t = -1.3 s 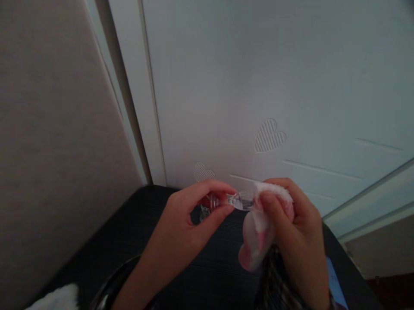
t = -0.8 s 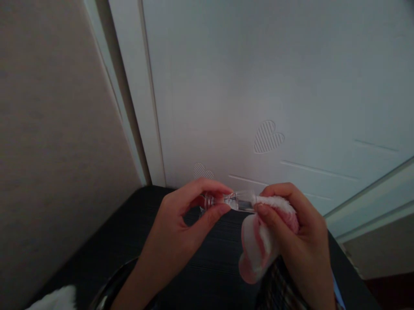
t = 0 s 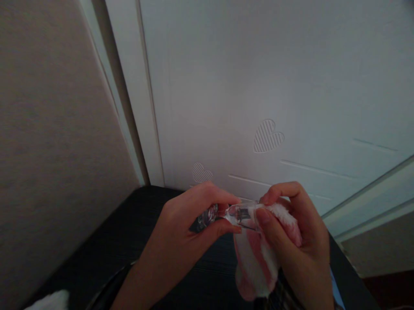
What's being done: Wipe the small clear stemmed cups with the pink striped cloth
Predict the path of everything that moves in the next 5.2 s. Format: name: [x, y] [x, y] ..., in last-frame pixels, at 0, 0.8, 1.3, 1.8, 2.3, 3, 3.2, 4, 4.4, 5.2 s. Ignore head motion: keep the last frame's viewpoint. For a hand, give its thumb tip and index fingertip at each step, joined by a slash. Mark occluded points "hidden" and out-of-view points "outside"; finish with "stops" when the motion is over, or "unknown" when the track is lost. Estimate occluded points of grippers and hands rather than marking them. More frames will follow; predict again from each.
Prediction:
small clear stemmed cup: [238, 214] [235, 213] [227, 199] [237, 210] [234, 204] [232, 203] [231, 202] [226, 206] [232, 206] [227, 205]
pink and white striped cloth: [260, 248] [264, 254] [257, 242] [256, 235] [253, 242] [256, 236] [255, 239] [254, 242] [251, 246] [252, 237]
left hand: [238, 220]/[237, 215] [242, 213]/[247, 207] [228, 194]/[234, 173] [236, 206]/[242, 177] [238, 200]/[241, 191] [239, 211]/[249, 188] [234, 203]/[238, 196] [236, 220]/[239, 204] [242, 221]/[242, 207] [236, 212]/[236, 200]
right hand: [258, 209]/[266, 208] [242, 220]/[251, 216] [261, 209]/[263, 194] [258, 207]/[259, 207] [249, 215]/[249, 214] [259, 209]/[262, 204] [256, 210]/[259, 209] [254, 213]/[256, 213] [252, 218]/[256, 218] [246, 208]/[248, 211]

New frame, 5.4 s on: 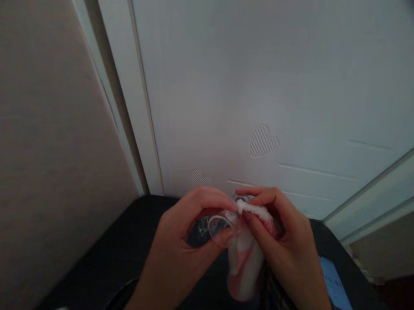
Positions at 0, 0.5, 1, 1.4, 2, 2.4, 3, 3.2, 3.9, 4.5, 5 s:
small clear stemmed cup: [227, 223] [229, 227] [224, 246] [226, 233] [226, 225] [228, 219] [224, 208] [223, 205] [217, 216] [222, 220] [221, 214]
pink and white striped cloth: [248, 249] [248, 246] [250, 255] [252, 248] [249, 250] [246, 250] [242, 243] [241, 251] [248, 252] [238, 267] [239, 276]
left hand: [234, 227]/[237, 217] [235, 227]/[249, 220] [234, 240]/[248, 256] [256, 252]/[244, 228] [231, 229]/[234, 216] [234, 238]/[234, 209] [228, 214]/[221, 201] [226, 215]/[211, 189] [218, 200]/[223, 185] [230, 207]/[229, 194] [225, 198]/[218, 183]
right hand: [244, 212]/[244, 213] [250, 211]/[252, 204] [244, 213]/[241, 217] [250, 212]/[252, 219] [250, 209]/[247, 205] [248, 210]/[239, 197] [247, 210]/[240, 190] [244, 211]/[249, 189] [251, 205]/[259, 211] [228, 230]/[232, 235] [224, 243]/[221, 242]

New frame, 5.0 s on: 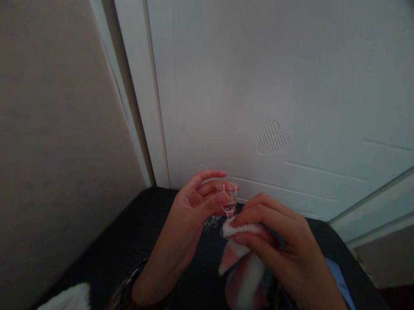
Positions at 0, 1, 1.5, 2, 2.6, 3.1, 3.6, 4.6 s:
small clear stemmed cup: [229, 206] [239, 196] [220, 189] [224, 191] [224, 189] [239, 195] [237, 197] [221, 199]
pink and white striped cloth: [246, 265] [252, 261] [254, 252] [251, 258] [248, 258] [254, 255] [254, 251] [255, 258]
left hand: [233, 190]/[226, 176] [252, 215]/[247, 189] [234, 190]/[233, 178] [240, 192]/[235, 186] [239, 195]/[234, 186] [242, 201]/[252, 188] [239, 206]/[230, 214] [217, 189]/[208, 169]
right hand: [231, 233]/[228, 233] [255, 218]/[260, 224] [250, 207]/[253, 206] [246, 212]/[247, 216] [255, 208]/[259, 211] [263, 207]/[268, 208] [259, 207]/[266, 203] [250, 218]/[256, 220]

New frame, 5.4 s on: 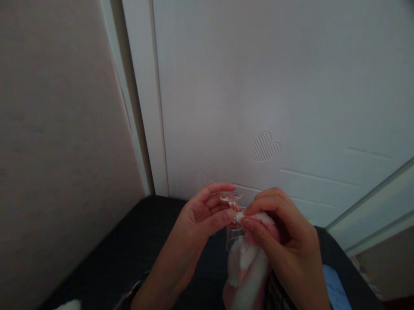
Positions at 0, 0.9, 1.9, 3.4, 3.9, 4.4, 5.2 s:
small clear stemmed cup: [233, 221] [221, 215] [220, 216] [223, 227] [232, 232] [238, 232] [242, 230]
pink and white striped cloth: [250, 261] [247, 269] [247, 272] [250, 271] [252, 275] [253, 271] [263, 264]
left hand: [238, 208]/[234, 190] [226, 196]/[223, 187] [223, 197]/[221, 190] [230, 208]/[226, 190] [239, 214]/[235, 194] [241, 214]/[240, 195] [245, 217]/[235, 210]
right hand: [244, 218]/[246, 225] [232, 232]/[235, 237] [234, 228]/[236, 234] [238, 236]/[243, 243] [239, 239]/[245, 245] [245, 230]/[249, 235] [264, 234]/[261, 236]

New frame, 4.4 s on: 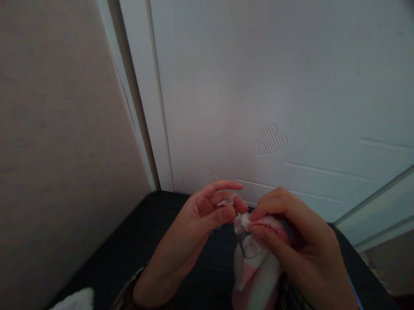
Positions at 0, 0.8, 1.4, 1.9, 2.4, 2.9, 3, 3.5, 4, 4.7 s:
small clear stemmed cup: [241, 226] [246, 224] [252, 223] [245, 221] [253, 218] [258, 216] [254, 212] [237, 195] [239, 199] [239, 201]
pink and white striped cloth: [257, 266] [268, 259] [266, 256] [264, 255] [265, 255] [264, 252] [261, 251] [254, 243] stops
left hand: [244, 208]/[243, 188] [248, 211]/[238, 203] [251, 208]/[250, 209] [247, 205]/[241, 212] [252, 218]/[248, 218] [255, 221]/[256, 225] [252, 216]/[253, 221] [235, 201]/[234, 203] [236, 205]/[233, 208] [242, 202]/[230, 207]
right hand: [249, 224]/[252, 229] [269, 228]/[266, 230] [269, 223]/[267, 227] [266, 226]/[254, 222] [268, 211]/[258, 211] [275, 205]/[276, 206] [274, 204]/[269, 203] [266, 197]/[265, 186] [263, 201]/[260, 198] [259, 205]/[258, 206]

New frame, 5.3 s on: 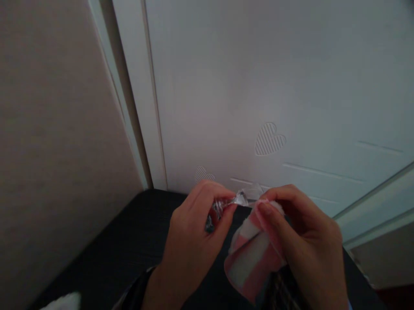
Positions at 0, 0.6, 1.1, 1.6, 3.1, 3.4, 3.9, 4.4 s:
small clear stemmed cup: [241, 199] [237, 206] [236, 208] [238, 206] [237, 205] [234, 206] [242, 214] [239, 208]
pink and white striped cloth: [252, 251] [251, 256] [255, 257] [251, 260] [253, 258] [251, 259] [250, 263] [252, 258]
left hand: [229, 205]/[233, 206] [238, 208]/[231, 214] [241, 213]/[235, 206] [238, 211]/[240, 211] [239, 211]/[242, 203] [236, 209]/[234, 209] [245, 210]/[244, 229] [240, 211]/[241, 210]
right hand: [261, 204]/[260, 210] [262, 210]/[261, 214] [259, 208]/[261, 213] [261, 210]/[262, 212] [260, 213]/[260, 217] [257, 213]/[256, 218] [263, 219]/[263, 228] [263, 215]/[262, 221]

